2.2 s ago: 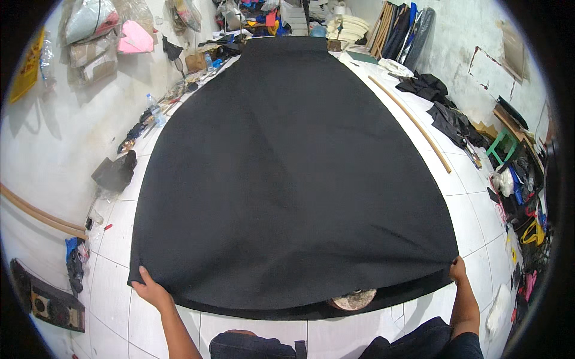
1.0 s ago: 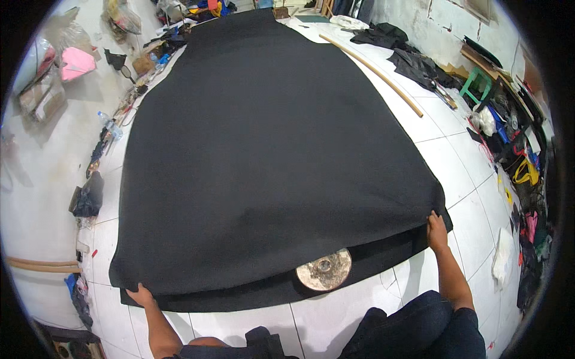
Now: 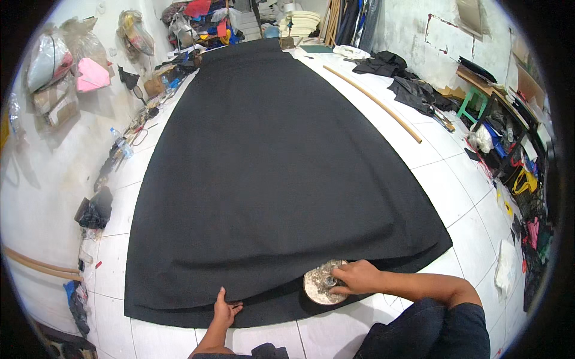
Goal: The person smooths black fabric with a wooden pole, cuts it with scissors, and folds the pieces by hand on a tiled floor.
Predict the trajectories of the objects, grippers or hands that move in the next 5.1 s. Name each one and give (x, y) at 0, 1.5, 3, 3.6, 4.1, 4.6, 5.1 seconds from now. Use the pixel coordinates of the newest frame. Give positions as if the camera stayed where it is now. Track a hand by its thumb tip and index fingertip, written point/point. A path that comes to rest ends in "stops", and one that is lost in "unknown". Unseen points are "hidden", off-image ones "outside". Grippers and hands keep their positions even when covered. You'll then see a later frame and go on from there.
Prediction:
large black fabric sheet: (268, 162) (315, 190) (318, 194) (312, 202) (289, 238) (271, 235) (248, 222)
worn red metal can: (325, 284) (341, 335) stops
left hand: (221, 287)/(231, 293) (200, 301)/(199, 298) (209, 302)/(207, 304) (200, 313)/(200, 315) (204, 317)/(204, 324) (211, 319)/(212, 326) (152, 313)/(150, 319)
right hand: (332, 292)/(336, 273) (436, 237)/(436, 249) (430, 241)/(441, 233) (432, 242)/(443, 235) (360, 296)/(357, 282) (367, 297)/(360, 285) (373, 297)/(364, 285)

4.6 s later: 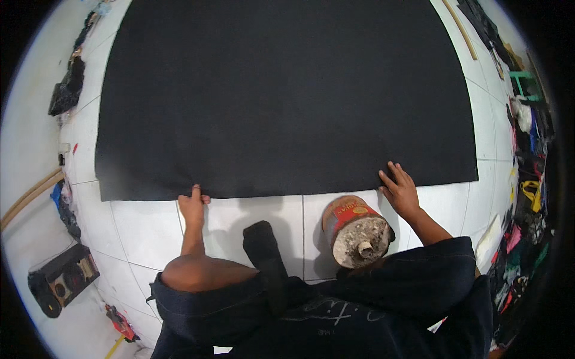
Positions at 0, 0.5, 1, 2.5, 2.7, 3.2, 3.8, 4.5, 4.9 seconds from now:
large black fabric sheet: (283, 76) (255, 57) (242, 64) (358, 32) (358, 32) (355, 38) (299, 80) stops
left hand: (196, 185)/(197, 194) (132, 186)/(130, 195) (126, 190)/(116, 196) (259, 194)/(254, 159) (257, 195)/(250, 159) (253, 198)/(246, 164) (260, 199)/(248, 167) (266, 198)/(265, 170) (268, 198)/(269, 169)
right hand: (383, 189)/(380, 172) (387, 191)/(384, 173) (392, 192)/(385, 173) (455, 163)/(464, 160) (458, 158)/(462, 158) (464, 161)/(462, 166) (407, 175)/(413, 157) (381, 190)/(379, 176) (385, 190)/(382, 176)

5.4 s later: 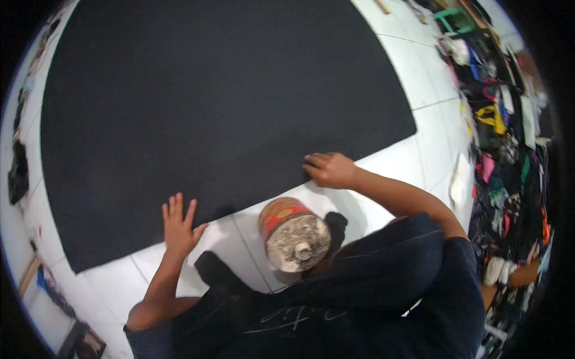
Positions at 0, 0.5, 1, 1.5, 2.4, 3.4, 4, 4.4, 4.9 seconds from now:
worn red metal can: (294, 235) (294, 235) (294, 235) (291, 232) (260, 179) (240, 161) stops
left hand: (203, 226)/(191, 200) (200, 228)/(189, 203) (208, 225)/(196, 201) (213, 221)/(201, 199) (216, 229)/(206, 209) (379, 291)/(343, 261) (516, 58)/(484, 49) (437, 2)/(414, 4) unknown
right hand: (315, 174)/(306, 164) (309, 179)/(305, 172) (322, 179)/(312, 170) (316, 266)/(310, 248) (259, 193)/(276, 178) (392, 355)/(391, 336) (510, 188)/(499, 186) (502, 93)/(498, 98) (496, 68)/(496, 75)

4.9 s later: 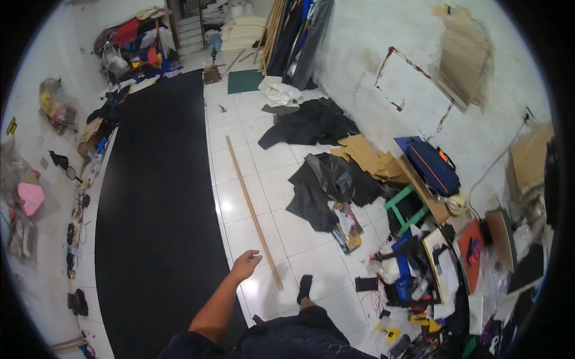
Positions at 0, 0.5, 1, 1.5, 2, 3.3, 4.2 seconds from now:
large black fabric sheet: (157, 215) (157, 215) (157, 215) (157, 215) (157, 215) (179, 104) (172, 115)
left hand: (258, 259)/(254, 256) (220, 281)/(218, 277) (208, 140)/(205, 146) (232, 156)/(233, 163) (200, 92)/(200, 96) (204, 119)/(200, 123) (194, 124)/(190, 128)
right hand: (353, 348)/(351, 353) (361, 184)/(362, 188) (315, 150)/(319, 156) (274, 86)/(277, 87) (223, 82)/(223, 84) (198, 113)/(201, 112) (188, 120)/(190, 123)

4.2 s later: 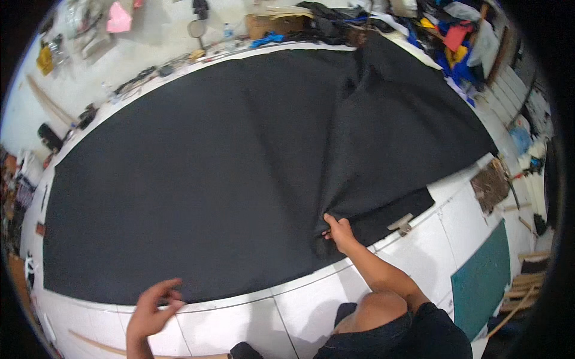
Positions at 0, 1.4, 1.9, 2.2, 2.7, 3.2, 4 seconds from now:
large black fabric sheet: (243, 171) (162, 205) stops
long wooden pole: (117, 352) (117, 352) outside (78, 327) (108, 288) (140, 247) (168, 185)
left hand: (179, 302)/(175, 283) (182, 302)/(168, 298) (167, 348)/(161, 358) (162, 292)/(157, 296) (155, 301)/(149, 302) (159, 294)/(145, 296) (152, 274)/(136, 275)
right hand: (327, 215)/(325, 226) (314, 281)/(302, 262) (315, 273)/(308, 261) (215, 298)/(200, 276) (220, 280)/(212, 265) (249, 251)/(245, 236) (267, 212)/(262, 197)

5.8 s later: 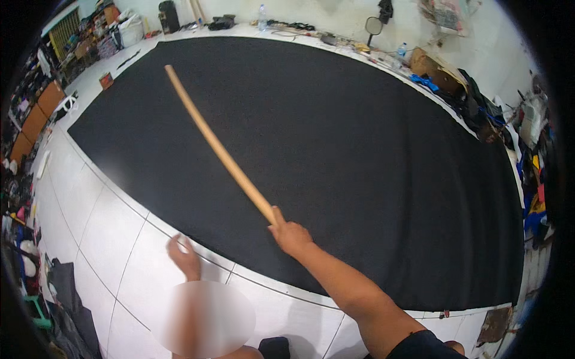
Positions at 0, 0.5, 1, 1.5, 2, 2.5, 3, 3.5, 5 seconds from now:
long wooden pole: (225, 157) (159, 175) (132, 152) (119, 137) (191, 73) (183, 73) (213, 59) (277, 92) (250, 155)
left hand: (187, 240)/(179, 236) (153, 239)/(138, 242) (160, 243)/(144, 245) (143, 205)/(134, 208) (177, 145)/(162, 144) (178, 152)/(162, 149) (177, 149)/(161, 146) (172, 150)/(158, 144) (200, 260)/(192, 248)
right hand: (271, 230)/(277, 209) (225, 227)/(229, 208) (153, 189)/(160, 173) (151, 152)/(154, 144) (231, 79)/(234, 75) (218, 78)/(222, 75) (234, 73)/(240, 68) (313, 149)/(320, 141) (290, 225)/(297, 203)

